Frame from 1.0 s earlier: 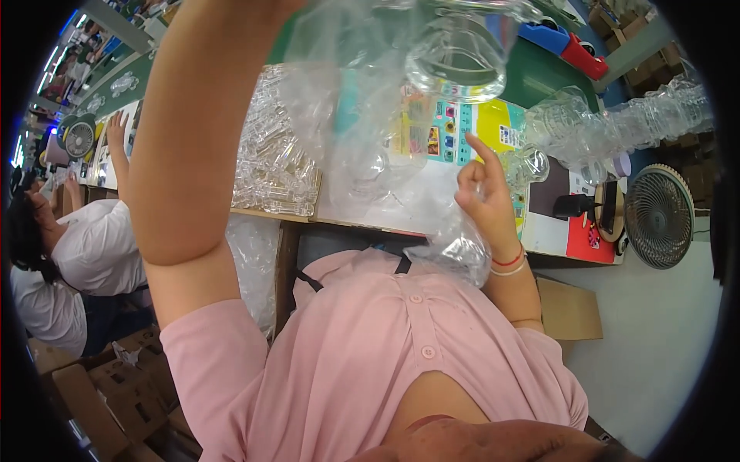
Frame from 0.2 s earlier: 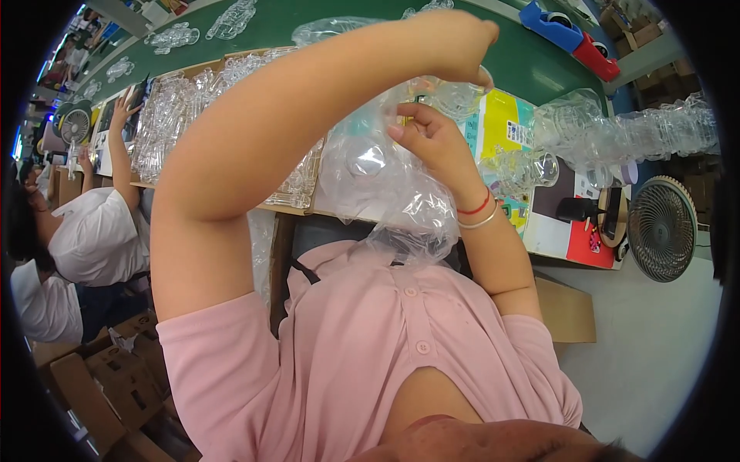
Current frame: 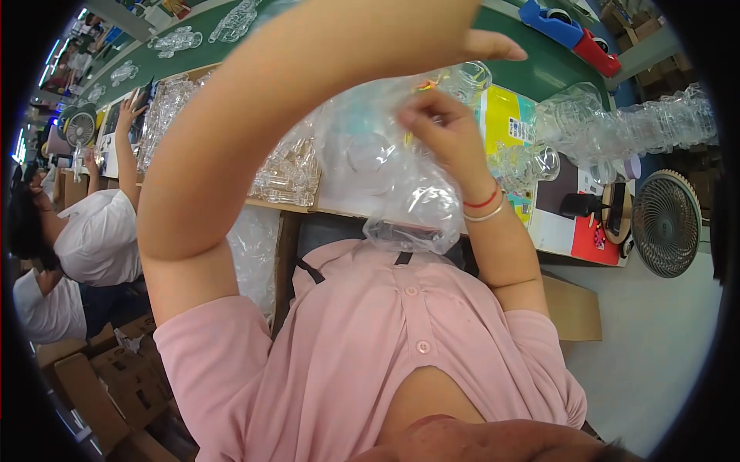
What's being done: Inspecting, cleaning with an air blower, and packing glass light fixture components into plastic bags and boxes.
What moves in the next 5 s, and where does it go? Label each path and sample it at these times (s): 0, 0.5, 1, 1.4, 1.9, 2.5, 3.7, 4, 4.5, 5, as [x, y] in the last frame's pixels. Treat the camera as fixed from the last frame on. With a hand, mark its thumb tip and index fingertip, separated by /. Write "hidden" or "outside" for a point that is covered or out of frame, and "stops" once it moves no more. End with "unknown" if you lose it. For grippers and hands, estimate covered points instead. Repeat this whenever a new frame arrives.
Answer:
clear glass fixture: [370, 158] [370, 158] [376, 152] [384, 205] [403, 166] [423, 163] stops
crumpled clear plastic bags: [391, 171] [314, 269] [249, 234] hidden hidden hidden hidden hidden hidden hidden
left hand: [505, 50]/outside [306, 298]/[320, 270] [241, 255]/[233, 242] [275, 269]/[263, 254] [277, 272]/[266, 251] [236, 262]/[228, 242] [231, 182]/[226, 170] [239, 173]/[231, 157] [235, 174]/[227, 157] [230, 176]/[224, 160]
right hand: [406, 119]/[405, 108] [356, 341]/[337, 324] [360, 179]/[375, 117] [360, 197]/[388, 135] [388, 185]/[416, 120] [424, 205]/[462, 151] [563, 205]/[572, 206] [565, 209]/[568, 209] stops

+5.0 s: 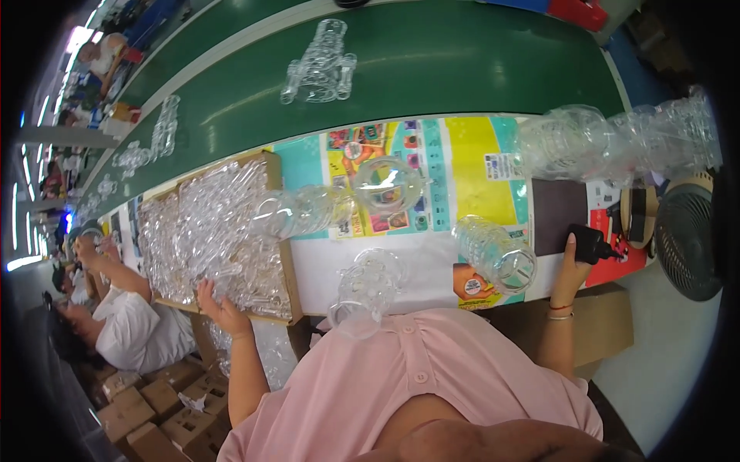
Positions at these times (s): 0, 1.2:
right hand: [574, 237]/[582, 229] [590, 223]/[602, 216]

